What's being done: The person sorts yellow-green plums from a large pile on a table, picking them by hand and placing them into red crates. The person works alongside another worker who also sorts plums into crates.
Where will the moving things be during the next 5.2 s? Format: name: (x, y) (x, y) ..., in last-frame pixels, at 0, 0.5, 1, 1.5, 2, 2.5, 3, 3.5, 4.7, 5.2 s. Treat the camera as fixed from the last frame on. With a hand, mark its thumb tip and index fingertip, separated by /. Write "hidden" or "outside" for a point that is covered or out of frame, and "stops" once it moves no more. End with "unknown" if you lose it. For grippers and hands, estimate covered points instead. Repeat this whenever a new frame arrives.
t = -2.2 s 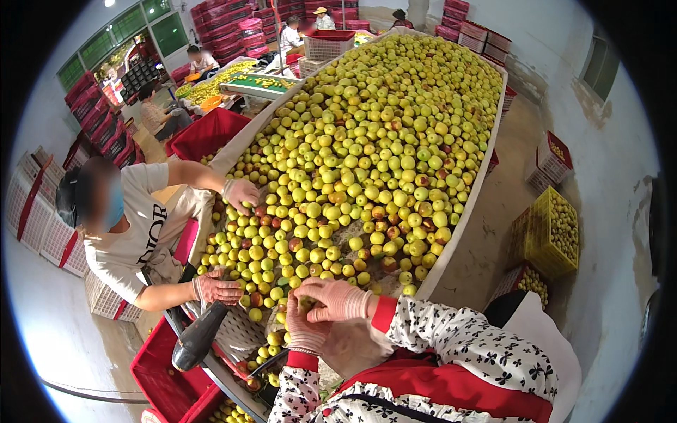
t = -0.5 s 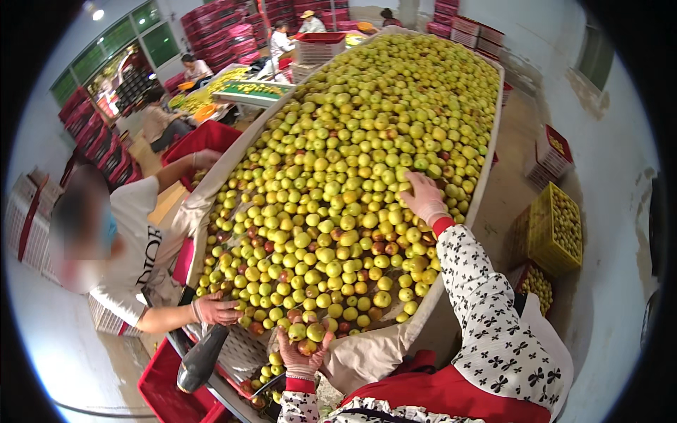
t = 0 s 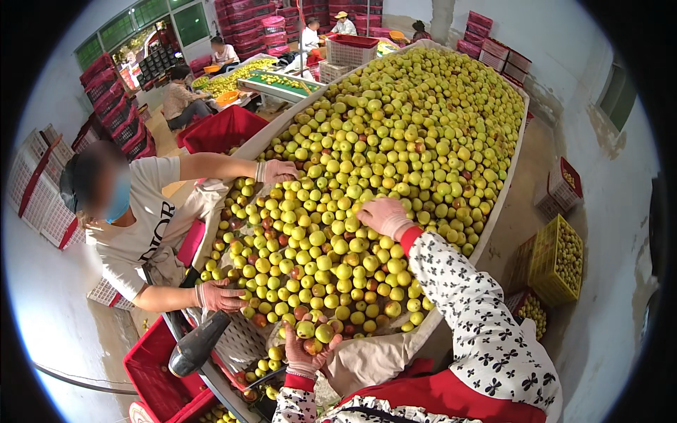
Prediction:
handful of yellow-green and reddish plums: (314, 333) (312, 333) (314, 333) (313, 339) (314, 340) (317, 346) (311, 333) (285, 363) hidden hidden
left hand: (286, 323)/(308, 318) (286, 322)/(308, 319) (284, 322)/(310, 313) (278, 327)/(302, 311) (279, 334)/(302, 314) (279, 344)/(303, 326) (276, 331)/(299, 310) (261, 352)/(287, 335) (159, 399)/(158, 392) (217, 376)/(213, 368)
right hand: (358, 214)/(366, 214) (343, 222)/(336, 210) (323, 282)/(320, 270) (359, 173)/(359, 159) (377, 151)/(378, 142) (337, 145)/(340, 143) (302, 195)/(301, 184) (281, 365)/(270, 347) (284, 372)/(271, 356) (335, 361)/(329, 350)

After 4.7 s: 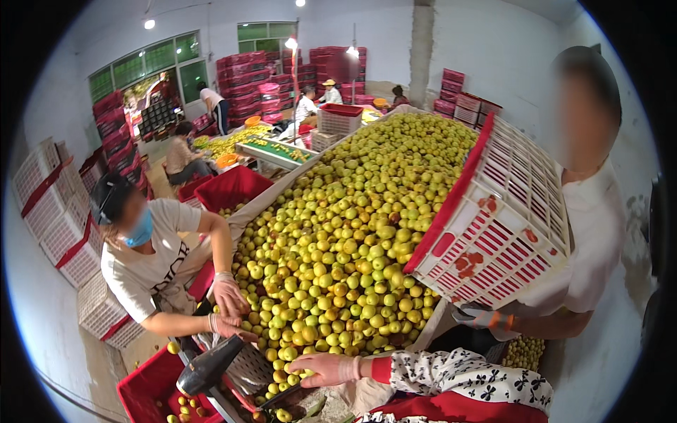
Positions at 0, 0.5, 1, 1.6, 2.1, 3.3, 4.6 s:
left hand: (158, 422)/(158, 416) (256, 359)/(252, 351) outside/(526, 421) (332, 354)/(322, 338) (316, 354)/(302, 340) (312, 355)/(300, 341) (304, 358)/(324, 346)
right hand: (303, 384)/(290, 371) (348, 375)/(342, 367) (353, 373)/(350, 366) (367, 349)/(366, 346) (312, 285)/(311, 282) (371, 279)/(370, 270) (329, 378)/(316, 353)

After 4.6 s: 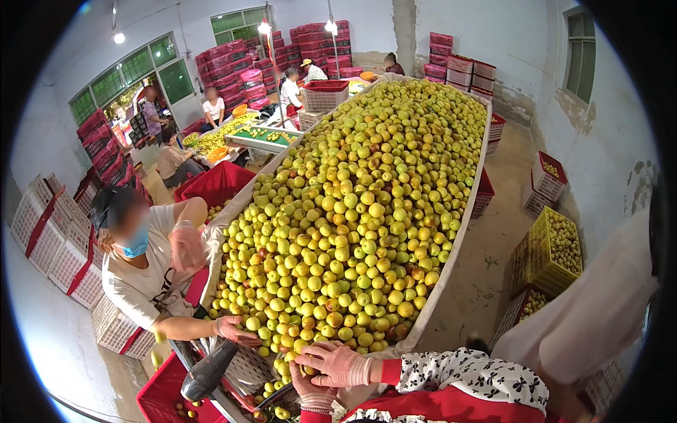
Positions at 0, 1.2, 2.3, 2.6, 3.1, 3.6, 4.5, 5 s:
handful of yellow plums: hidden (324, 400) (346, 396) (322, 399) (311, 397) outside hidden hidden
left hand: (287, 362)/(307, 349) (303, 399)/(314, 392) (329, 382)/(336, 380) (301, 394)/(316, 391) (285, 391)/(301, 378) outside/(224, 418) (279, 344)/(259, 335) (311, 358)/(307, 346)
right hand: (312, 382)/(296, 357) (353, 387)/(342, 384) (311, 344)/(302, 338) (288, 330)/(285, 324) (298, 388)/(292, 382) (329, 370)/(323, 366) stops

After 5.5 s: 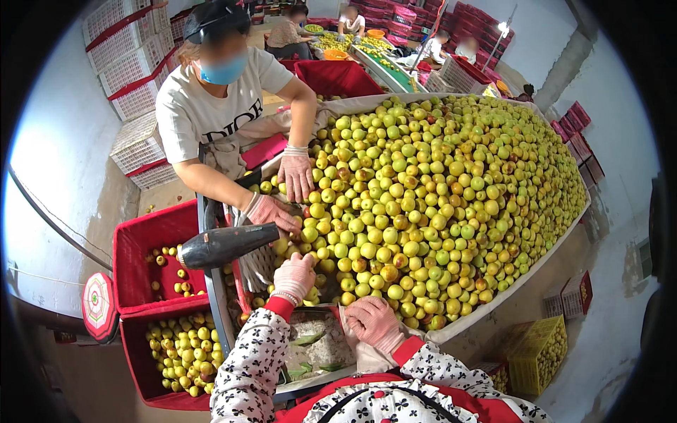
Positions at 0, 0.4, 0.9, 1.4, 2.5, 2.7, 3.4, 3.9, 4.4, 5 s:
left hand: (315, 270)/(313, 264) (351, 269)/(362, 252) (344, 298)/(352, 290) (315, 292)/(318, 282) (336, 281)/(332, 278) (337, 281)/(334, 278) (330, 281)/(330, 277) (329, 281)/(328, 280) (334, 280)/(332, 279) (336, 281)/(331, 279)
right hand: (350, 320)/(349, 314) (350, 322)/(348, 313) (352, 320)/(350, 315) (355, 309)/(355, 303) (337, 215)/(336, 201) (314, 224)/(316, 206) (350, 278)/(336, 248) (338, 246)/(333, 226) (353, 252)/(345, 236) (362, 217)/(365, 210)

